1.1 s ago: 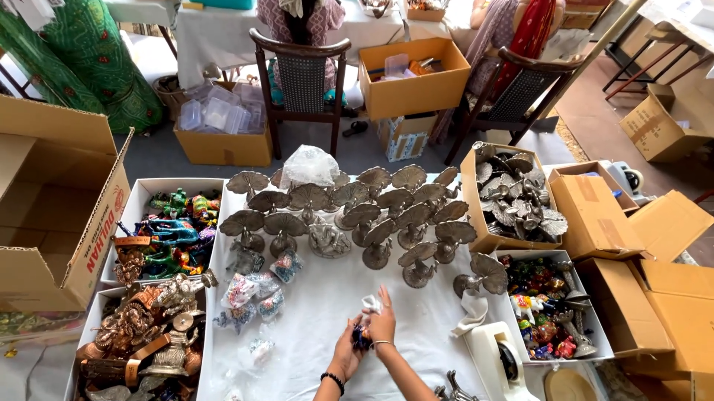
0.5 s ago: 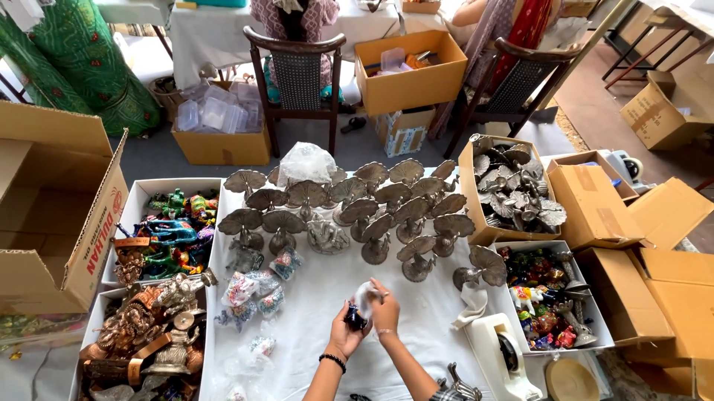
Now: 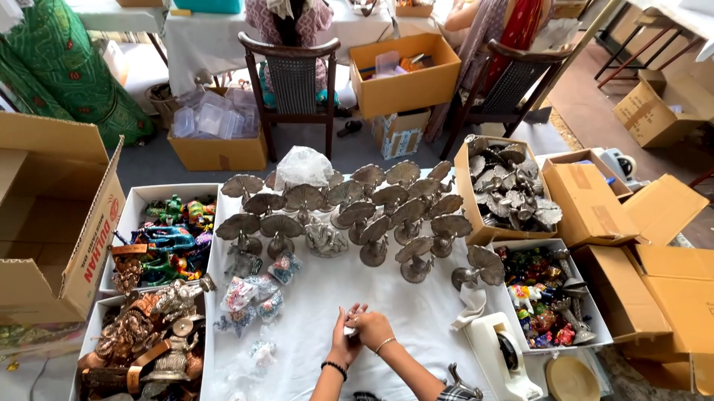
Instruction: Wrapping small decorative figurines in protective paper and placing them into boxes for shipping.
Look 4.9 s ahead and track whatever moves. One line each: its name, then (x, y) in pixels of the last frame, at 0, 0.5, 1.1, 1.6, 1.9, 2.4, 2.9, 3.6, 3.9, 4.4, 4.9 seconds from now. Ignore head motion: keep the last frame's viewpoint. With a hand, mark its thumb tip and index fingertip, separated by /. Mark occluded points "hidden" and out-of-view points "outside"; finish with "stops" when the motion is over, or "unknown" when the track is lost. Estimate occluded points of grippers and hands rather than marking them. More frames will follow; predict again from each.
small dark blue figurine: (350, 332) (353, 337) (349, 339) (351, 337) (357, 347) (357, 353) (364, 333) (357, 334) (351, 344) (353, 340) (350, 335)
small white wiping cloth: (350, 326) (355, 322) (350, 327) (352, 327) (360, 328) (355, 350) (377, 326) (366, 321) (356, 331) (365, 336) (355, 322)
left hand: (338, 307)/(358, 304) (333, 311)/(358, 305) (333, 312)/(358, 308) (346, 316)/(356, 315) (351, 318)/(362, 312) (351, 317)/(361, 313) (359, 322)/(359, 320) (344, 321)/(359, 322) (343, 321)/(360, 320) (336, 324)/(353, 324) (333, 321)/(357, 317)
right hand: (356, 323)/(346, 318) (359, 324)/(355, 312) (354, 342)/(346, 331) (359, 331)/(356, 323) (359, 335)/(357, 315) (360, 358)/(351, 337) (380, 329)/(373, 313) (360, 331)/(356, 316) (362, 338)/(352, 319) (359, 346)/(362, 337) (361, 326)/(350, 312)

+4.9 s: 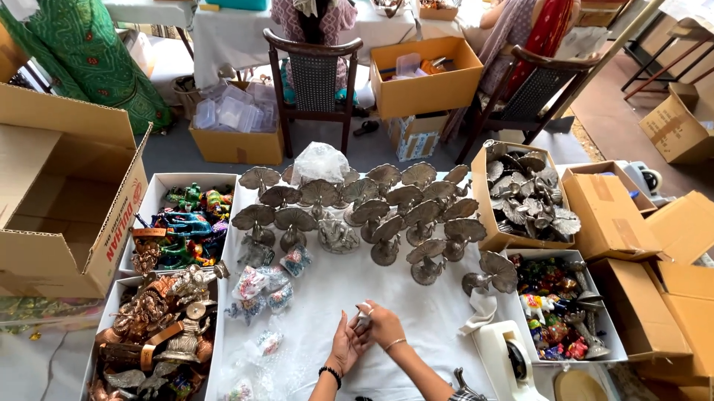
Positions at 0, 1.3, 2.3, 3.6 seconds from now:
small dark blue figurine: (358, 327) (349, 333) (355, 330) (350, 339)
small white wiping cloth: (364, 315) (353, 321) (359, 320) (349, 328)
left hand: (343, 312)/(366, 311) (331, 312)/(356, 322) (332, 315)/(363, 318) (336, 316)/(360, 314)
right hand: (370, 320)/(360, 306) (352, 329)/(350, 316) (361, 325)/(356, 310) (354, 349)/(348, 326)

